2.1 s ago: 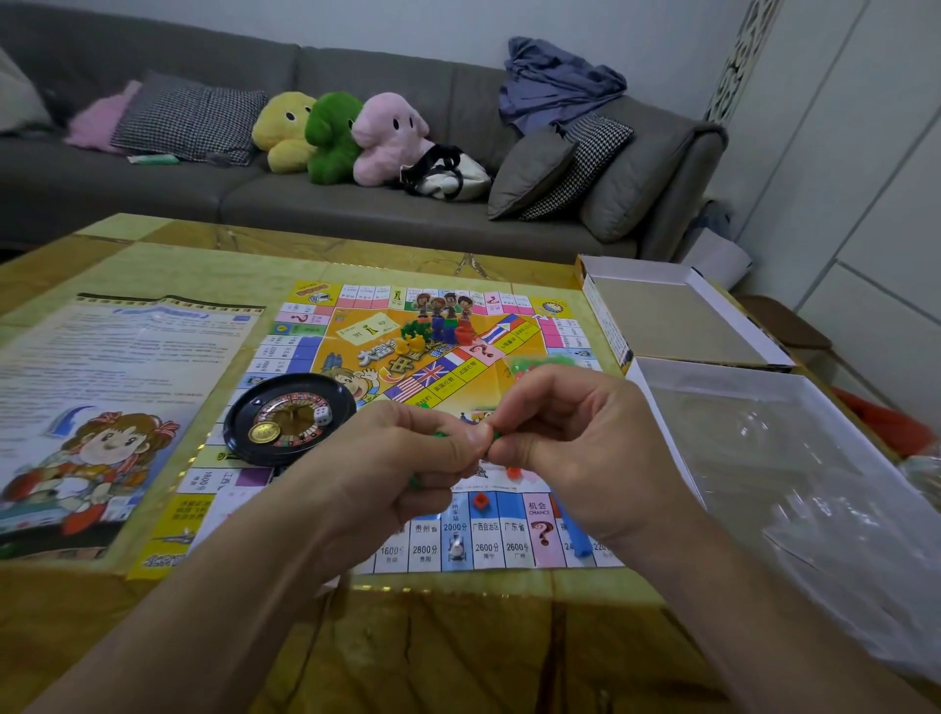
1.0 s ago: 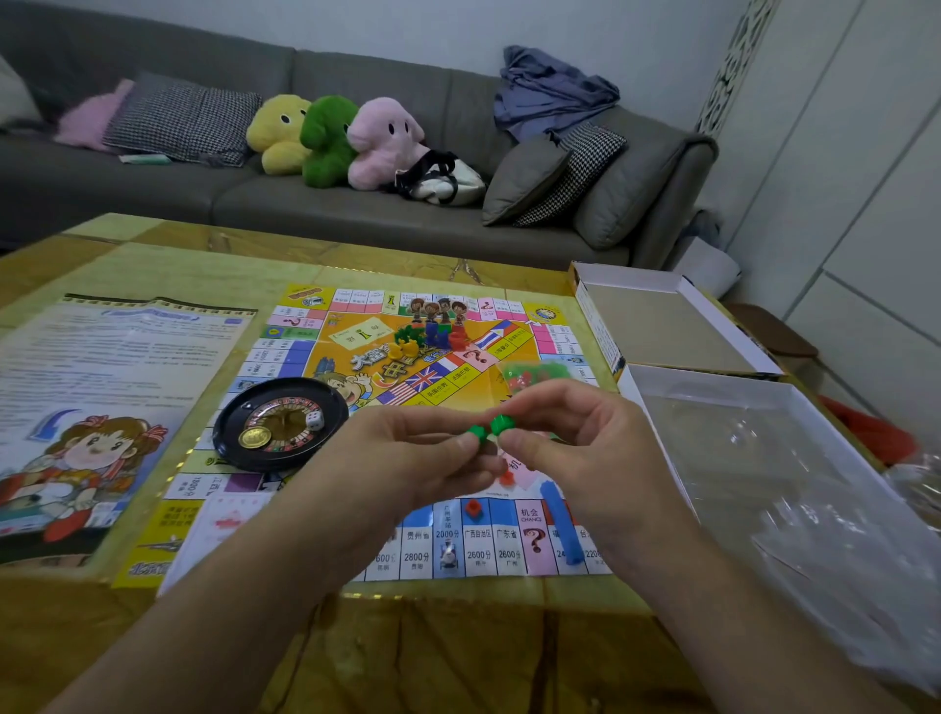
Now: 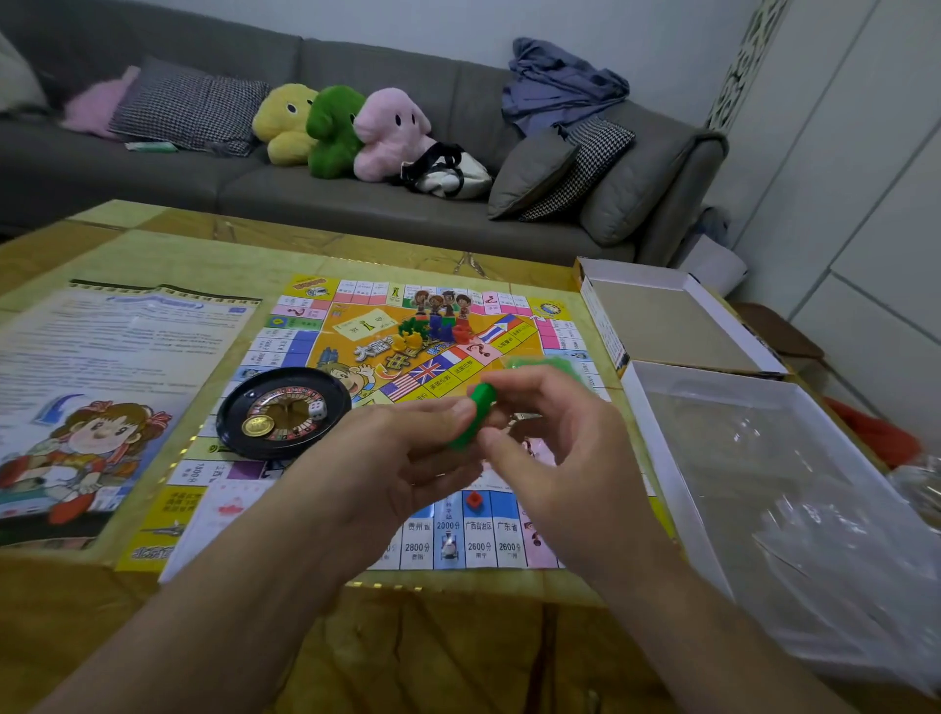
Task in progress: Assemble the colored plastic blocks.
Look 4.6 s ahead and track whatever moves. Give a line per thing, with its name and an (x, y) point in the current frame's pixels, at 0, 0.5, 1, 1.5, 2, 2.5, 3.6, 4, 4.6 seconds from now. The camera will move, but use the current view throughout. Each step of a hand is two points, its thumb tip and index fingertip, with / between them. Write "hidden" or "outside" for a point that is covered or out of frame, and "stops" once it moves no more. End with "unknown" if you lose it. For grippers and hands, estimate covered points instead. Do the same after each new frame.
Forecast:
green plastic block stack: (472, 418) (472, 431) (449, 433) (441, 431) (433, 429) (426, 428) (439, 424) (432, 422) (427, 420)
small green plastic block: hidden hidden hidden hidden hidden (468, 427) (493, 403) (489, 404) (485, 400)
left hand: (473, 420)/(490, 413) (468, 429)/(490, 428) (455, 399)/(475, 420) (367, 394)/(390, 393) (386, 463)/(410, 443) (490, 448)/(470, 440) (486, 424)/(497, 413) (483, 420)/(492, 411) (477, 418)/(492, 409)
right hand: (484, 433)/(481, 391) (451, 472)/(471, 401) (437, 466)/(443, 396) (460, 439)/(431, 415) (433, 427)/(429, 434) (476, 429)/(470, 418) (499, 414)/(499, 401) (494, 420)/(496, 409) (487, 415)/(490, 394)

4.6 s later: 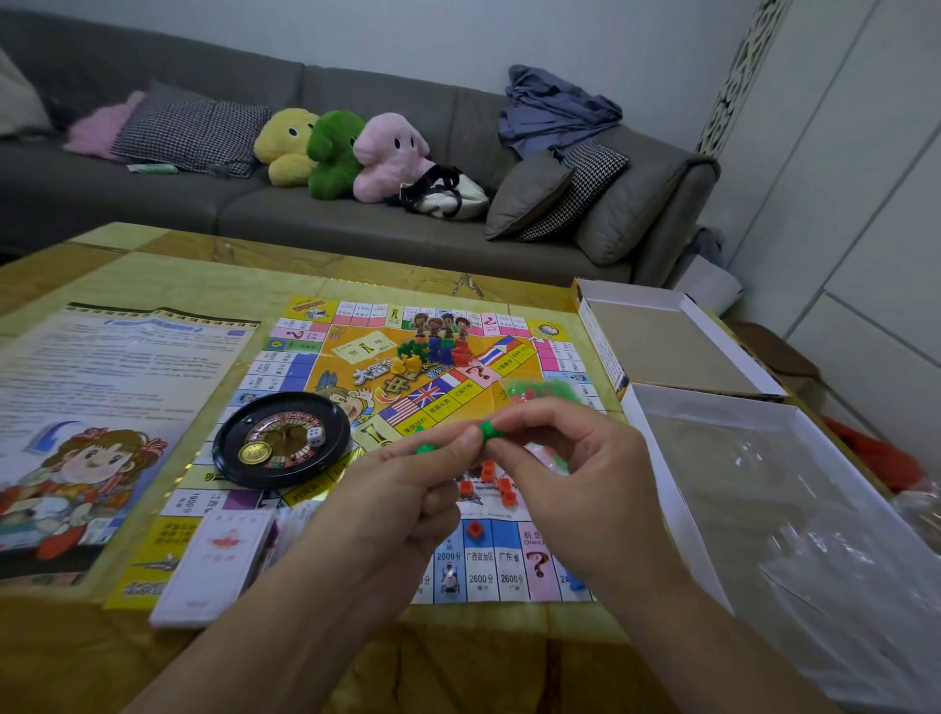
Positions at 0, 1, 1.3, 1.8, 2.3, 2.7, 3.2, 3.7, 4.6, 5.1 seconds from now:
green plastic block stack: (428, 450) (424, 462) (401, 444) (367, 456) (371, 453) (373, 457) (387, 462) (430, 503) (444, 502) hidden
small green plastic block: (487, 430) (488, 431) (441, 431) (383, 431) (385, 429) (385, 431) (407, 437) hidden hidden hidden
small green plastic block: hidden hidden hidden hidden hidden hidden (430, 411) (506, 457) (501, 448) (492, 447)
left hand: (478, 449)/(494, 439) (488, 447)/(493, 443) (457, 439)/(466, 442) (389, 423)/(395, 422) (385, 425)/(394, 419) (382, 427)/(394, 420) (415, 423)/(416, 431) (498, 467)/(506, 466) (487, 454)/(493, 452) (486, 460)/(491, 461)
right hand: (489, 445)/(492, 425) (499, 442)/(487, 433) (466, 448)/(460, 429) (447, 445)/(418, 439) (452, 431)/(430, 427) (413, 445)/(397, 449) (427, 424)/(420, 406) (507, 466)/(514, 440) (496, 460)/(496, 441) (502, 452)/(479, 431)

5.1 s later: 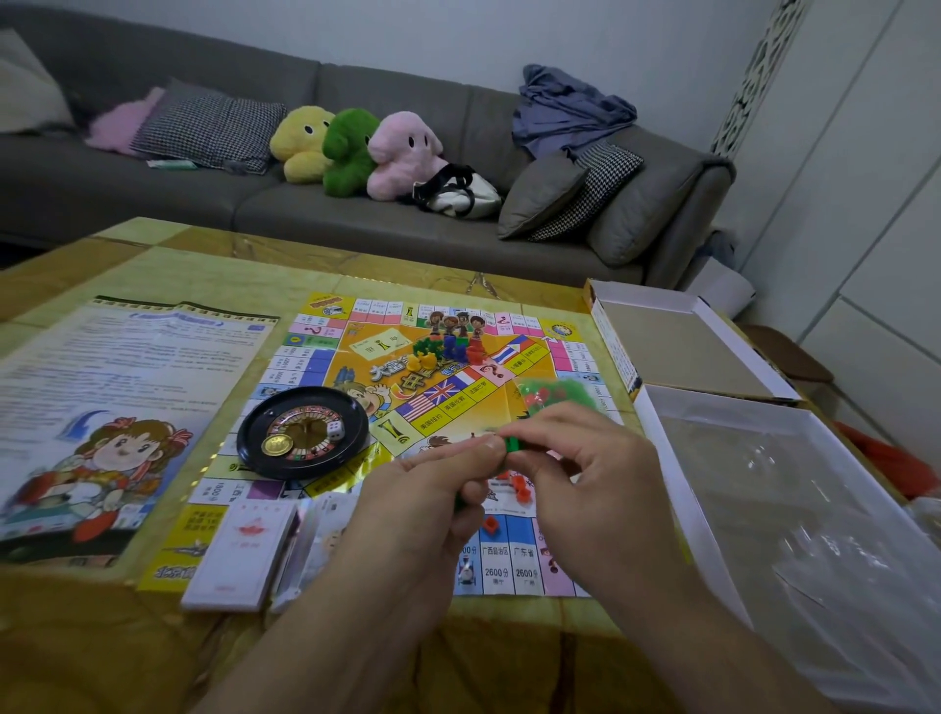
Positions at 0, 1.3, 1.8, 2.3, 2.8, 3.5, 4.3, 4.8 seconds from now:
green plastic block stack: hidden hidden (465, 497) (536, 463) (534, 472) (548, 494) (581, 568) (565, 567)
small green plastic block: (512, 443) (518, 422) (549, 429) (551, 420) (530, 433) (532, 434) hidden hidden
left hand: (505, 456)/(510, 457) (513, 437)/(523, 442) (484, 460)/(507, 446) (489, 452)/(509, 453) (496, 447)/(513, 447) (501, 453)/(511, 446) (448, 457)/(463, 441) (455, 464)/(471, 456)
right hand: (521, 449)/(499, 428) (503, 454)/(497, 396) (559, 411)/(533, 424) (561, 415)/(544, 411) (523, 443)/(523, 431) (524, 448)/(520, 434) (524, 512)/(542, 497) (511, 482)/(513, 484)

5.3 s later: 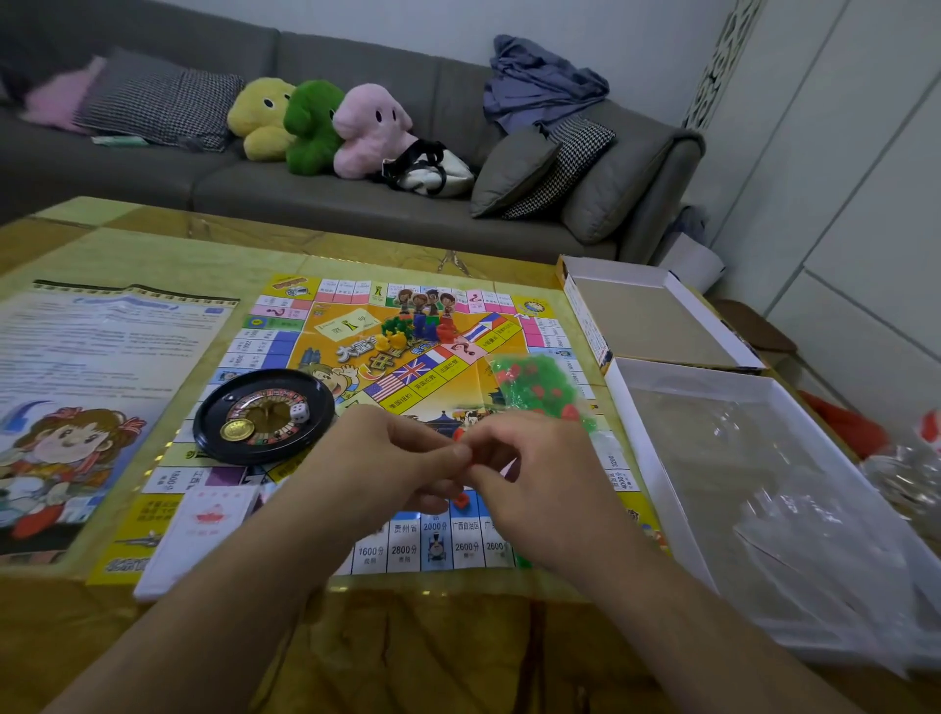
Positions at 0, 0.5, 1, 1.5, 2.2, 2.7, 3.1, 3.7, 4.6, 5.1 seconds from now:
red plastic block stack: (459, 436) (461, 435) (476, 417) (474, 409) (475, 408) (477, 407) (480, 403) (447, 402) (454, 408) (459, 412)
small red plastic block: hidden (376, 518) hidden hidden hidden hidden hidden hidden hidden (472, 401)
left hand: (464, 453)/(468, 462) (444, 441)/(457, 430) (461, 430)/(474, 425) (459, 418)/(473, 416) (461, 421)/(474, 421) (463, 428)/(475, 420) (466, 418)/(479, 414) (434, 398)/(438, 398) (365, 398)/(372, 389) (446, 421)/(452, 402)
right hand: (465, 466)/(456, 457) (486, 440)/(483, 413) (489, 412)/(482, 393) (495, 415)/(486, 397) (471, 423)/(476, 408) (473, 421)/(472, 407) (482, 417)/(481, 400) (459, 425)/(449, 377) (363, 507)/(348, 493) (486, 405)/(478, 386)

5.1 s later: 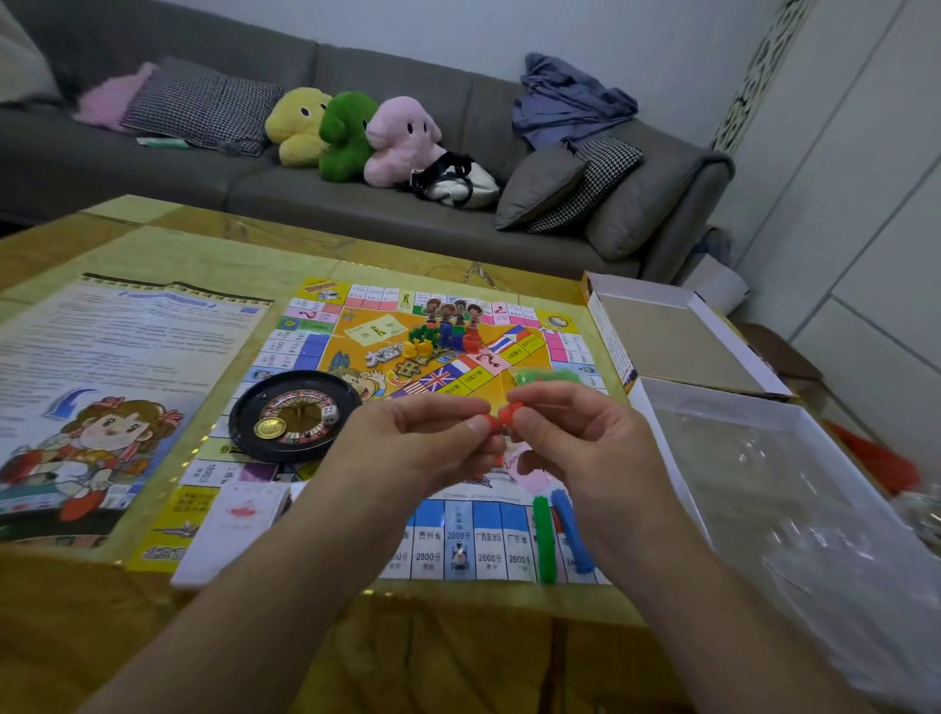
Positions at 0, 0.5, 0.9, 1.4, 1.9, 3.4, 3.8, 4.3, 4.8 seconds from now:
red plastic block stack: (493, 424) (508, 421) (505, 422) (511, 429) (504, 431) (513, 441) (510, 437) (508, 430) (504, 419)
left hand: (480, 432)/(486, 414) (493, 428)/(504, 421) (489, 432)/(493, 427) (500, 435)/(504, 431) (490, 429)/(496, 428) (503, 452)/(512, 448) (502, 434)/(510, 430) (498, 439)/(508, 433) (492, 434)/(501, 413)
right hand: (519, 419)/(512, 400) (526, 427)/(522, 402) (515, 429)/(498, 407) (513, 436)/(512, 430) (512, 437)/(511, 438) (509, 455)/(512, 442) (502, 448)/(517, 439) (500, 448)/(510, 434) (535, 425)/(536, 403)

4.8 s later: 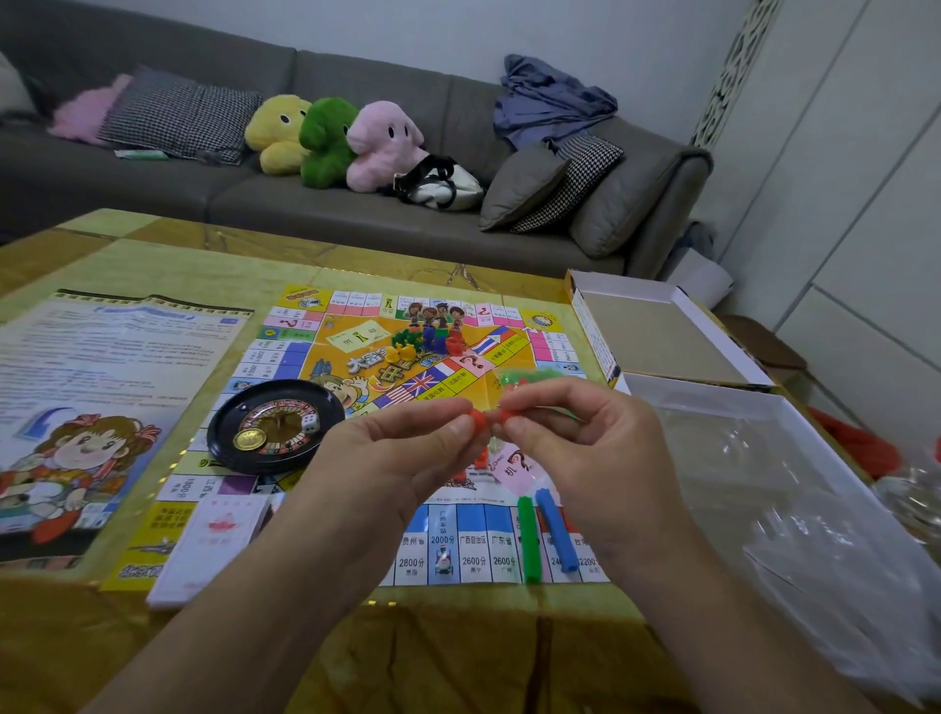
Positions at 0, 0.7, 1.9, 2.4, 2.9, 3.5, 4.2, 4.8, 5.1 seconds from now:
red plastic block stack: (478, 421) (481, 413) (476, 410) (420, 424) (419, 442) (457, 441) (479, 435) (470, 425) (432, 433)
small red plastic block: hidden hidden (480, 458) (480, 458) (492, 478) (507, 503) (512, 513) stops
left hand: (465, 437)/(476, 415) (469, 428)/(470, 406) (465, 427)/(462, 404) (412, 428)/(426, 415) (424, 431)/(430, 435) (451, 457)/(459, 436) (469, 443)/(482, 438) (469, 434)/(481, 424) (435, 433)/(451, 429)
right hand: (510, 426)/(510, 404) (492, 422)/(496, 402) (489, 425)/(490, 411) (527, 435)/(501, 403) (475, 448)/(463, 447) (501, 434)/(495, 418) (482, 448)/(489, 430) (473, 438)/(482, 428) (505, 462)/(495, 441)

